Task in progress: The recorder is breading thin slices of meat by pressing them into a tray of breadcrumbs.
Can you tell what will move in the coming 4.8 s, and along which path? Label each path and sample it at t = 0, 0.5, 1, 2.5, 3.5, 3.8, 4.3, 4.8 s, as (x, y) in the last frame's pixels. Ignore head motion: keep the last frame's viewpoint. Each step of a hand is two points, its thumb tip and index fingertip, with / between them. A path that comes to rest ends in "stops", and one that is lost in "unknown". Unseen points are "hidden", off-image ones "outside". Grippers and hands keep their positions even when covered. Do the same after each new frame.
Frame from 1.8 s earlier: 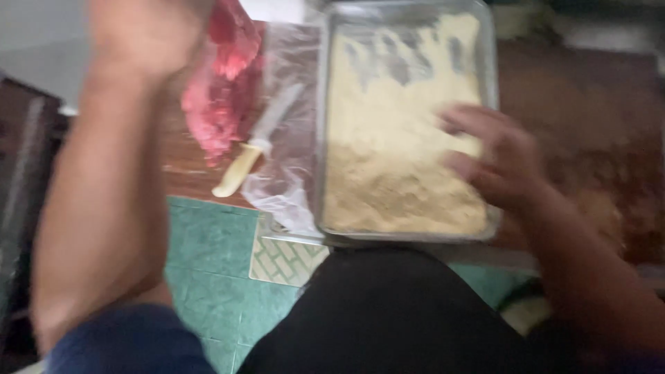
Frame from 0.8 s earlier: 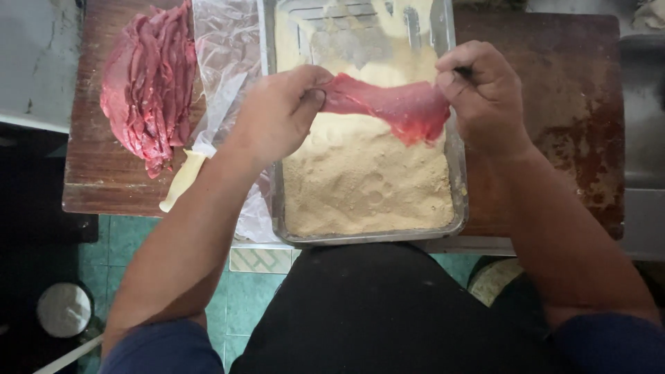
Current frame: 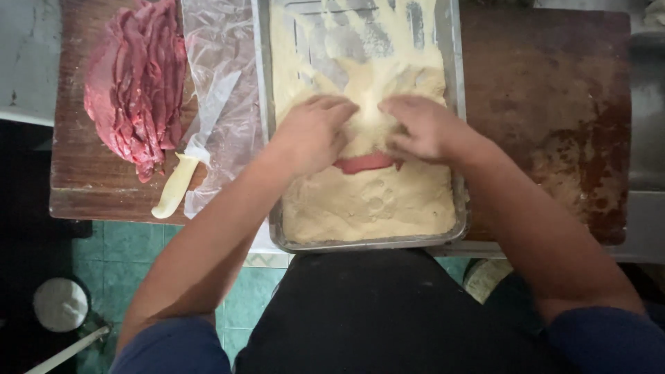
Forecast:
thin slice of red meat: (366, 159) (367, 142) (382, 49) (368, 65) stops
thin slice of red meat: hidden hidden hidden (150, 85) (222, 94) (357, 193) (371, 160) (369, 161)
left hand: (354, 141)/(354, 122) (325, 157)/(335, 143) (334, 53)/(339, 40) (155, 103)/(131, 97) (198, 83)/(229, 71) (321, 193)/(334, 169) (335, 174)/(331, 147) (328, 174)/(326, 159)
right hand: (390, 135)/(381, 104) (406, 155)/(397, 150) (427, 48)/(427, 42) (442, 159)/(439, 139) (352, 165)/(354, 93) (382, 194)/(378, 184) (404, 163)/(408, 137) (412, 160)/(411, 134)

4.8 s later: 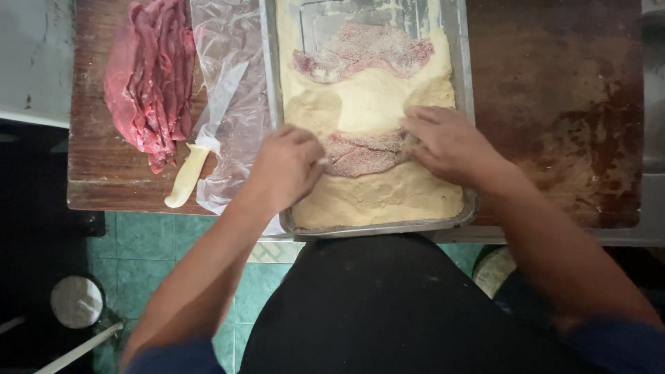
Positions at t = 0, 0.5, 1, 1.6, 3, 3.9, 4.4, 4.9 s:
thin slice of red meat: (366, 154) (360, 158) (363, 157) (371, 161) (373, 149) (346, 32) (344, 26) (344, 26)
thin slice of red meat: hidden hidden hidden hidden hidden hidden (135, 95) (119, 72)
left hand: (325, 167)/(323, 153) (328, 166)/(331, 140) (324, 167)/(330, 151) (360, 138)/(360, 114) (324, 163)/(323, 149) (274, 67)/(267, 51) (137, 142)/(128, 119) (76, 77)/(80, 66)
right hand: (408, 151)/(406, 126) (384, 151)/(383, 141) (389, 133)/(391, 129) (393, 146)/(390, 127) (412, 143)/(411, 142) (399, 87)/(392, 53) (422, 185)/(423, 156) (421, 201)/(420, 176)

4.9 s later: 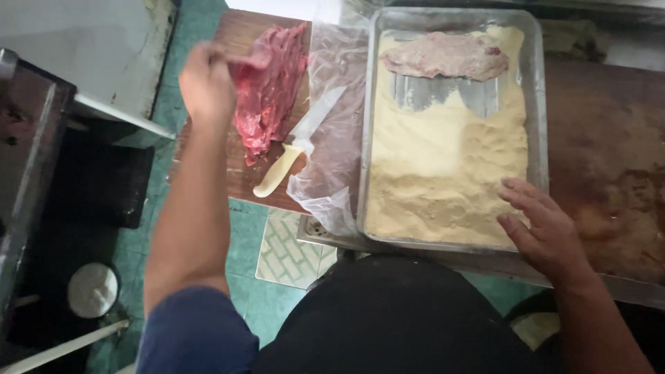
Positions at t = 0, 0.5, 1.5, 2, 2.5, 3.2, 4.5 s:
thin slice of red meat: (249, 62) (373, 57) (436, 174) (451, 160) (456, 55) stops
thin slice of red meat: hidden hidden hidden hidden hidden (271, 68) (451, 169)
left hand: (219, 59)/(223, 51) (366, 16)/(376, 6) (402, 186)/(396, 179) (411, 159)/(413, 148) (393, 113)/(397, 102) (250, 90)/(250, 84) (424, 160)/(430, 129)
right hand: (501, 218)/(502, 195) (492, 204)/(492, 178) (499, 179)/(484, 173) (495, 161)/(493, 161) (486, 140)/(483, 119) (495, 197)/(496, 175) (482, 178)/(493, 152)

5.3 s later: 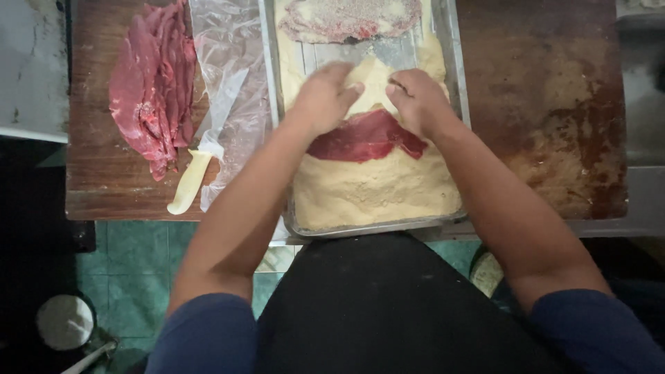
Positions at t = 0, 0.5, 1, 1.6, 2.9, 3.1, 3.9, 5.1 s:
thin slice of red meat: (366, 138) (373, 130) (368, 152) (369, 13) (349, 29) stops
small thin slice of red meat: hidden hidden hidden hidden (147, 94) (156, 87) (370, 163) (386, 102)
left hand: (357, 92)/(350, 74) (347, 153)/(345, 134) (341, 155)/(339, 131) (319, 46)/(329, 32) (157, 121)/(143, 118) (142, 112)/(145, 109) (321, 134)/(324, 125) (356, 111)/(356, 93)
right hand: (393, 89)/(395, 83) (396, 142)/(389, 132) (394, 156)/(394, 139) (419, 33)/(409, 33) (436, 183)/(439, 157) (434, 186)/(435, 160) (439, 173)/(443, 144) (421, 100)/(422, 104)

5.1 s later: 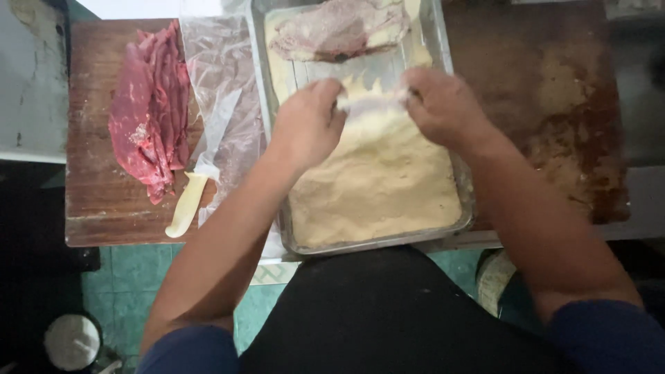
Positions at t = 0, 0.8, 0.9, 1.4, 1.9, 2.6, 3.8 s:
small thin slice of red meat: (372, 102) (358, 69) stops
left hand: (341, 113)/(339, 95) (144, 132)/(121, 133) (150, 125)/(120, 120) (141, 82)/(134, 58) (137, 78)/(125, 63) (145, 134)/(122, 127) unknown
right hand: (406, 99)/(407, 102) (418, 163)/(414, 140) (420, 169)/(417, 146) (426, 193)/(428, 171) (406, 197)/(404, 174) (410, 194)/(406, 172) (284, 166)/(263, 103)

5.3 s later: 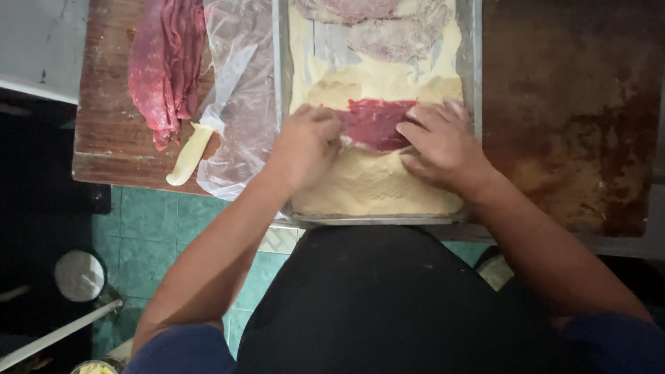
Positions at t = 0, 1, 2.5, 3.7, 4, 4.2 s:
thin slice of red meat: (374, 124) (374, 112) (397, 118) (387, 112) (396, 44) (400, 3)
dark red slice of meat: hidden hidden (393, 180) (410, 192) stops
left hand: (336, 142)/(341, 131) (350, 139)/(354, 119) (358, 129)/(353, 108) (350, 109)/(348, 100) (342, 54)/(352, 40) (343, 21)/(352, 11)
right hand: (405, 157)/(401, 128) (382, 121)/(379, 126) (394, 161)/(386, 161) (429, 122)/(428, 109) (445, 46)/(442, 44) (457, 17)/outside

